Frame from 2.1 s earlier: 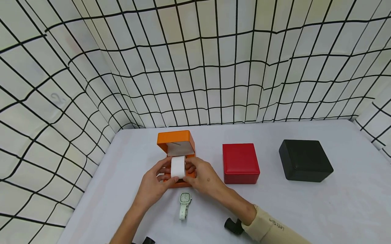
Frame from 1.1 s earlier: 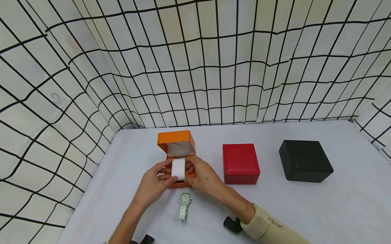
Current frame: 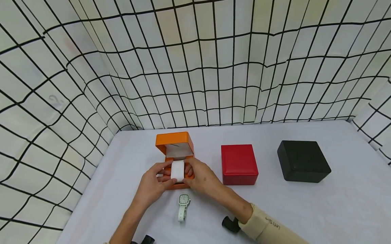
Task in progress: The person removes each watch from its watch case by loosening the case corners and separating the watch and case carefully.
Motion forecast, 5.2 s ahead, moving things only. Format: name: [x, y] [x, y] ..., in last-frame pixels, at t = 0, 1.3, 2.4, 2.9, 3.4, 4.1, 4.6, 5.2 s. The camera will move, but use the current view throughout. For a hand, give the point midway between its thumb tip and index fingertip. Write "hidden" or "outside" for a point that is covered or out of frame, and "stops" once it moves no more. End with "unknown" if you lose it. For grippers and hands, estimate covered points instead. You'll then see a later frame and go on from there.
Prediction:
left hand: [167, 170] [169, 168] [191, 164] [197, 165] [204, 167] [210, 169] [214, 170] [218, 171]
right hand: [176, 172] [181, 170] [206, 153] [222, 152] [232, 153] [236, 154] [236, 156] [236, 161]

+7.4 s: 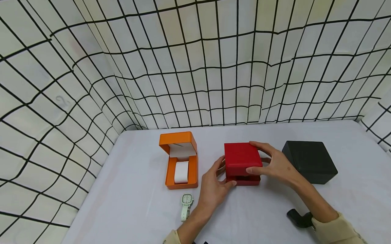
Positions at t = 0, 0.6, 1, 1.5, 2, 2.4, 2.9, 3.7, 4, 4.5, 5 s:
right hand: [241, 155] [242, 152] [241, 150] [241, 146] [241, 146] [241, 145] [240, 141] [238, 141] [240, 141] [239, 136] [239, 132]

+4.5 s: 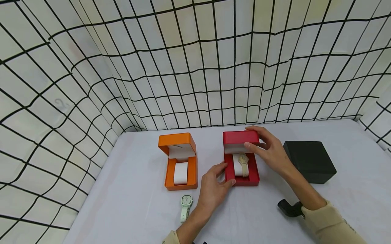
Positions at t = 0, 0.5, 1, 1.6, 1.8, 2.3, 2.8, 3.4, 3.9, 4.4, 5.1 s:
right hand: [238, 137] [238, 132] [240, 130] [248, 138] [249, 141] [244, 155] [236, 161] [234, 164] [232, 163] [233, 166] [233, 168]

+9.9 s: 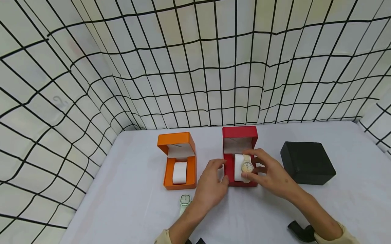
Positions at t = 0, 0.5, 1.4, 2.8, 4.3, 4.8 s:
left hand: [220, 168] [228, 161] [230, 163] [229, 165] stops
right hand: [235, 164] [235, 163] [232, 167] [232, 171] [235, 172] [235, 173]

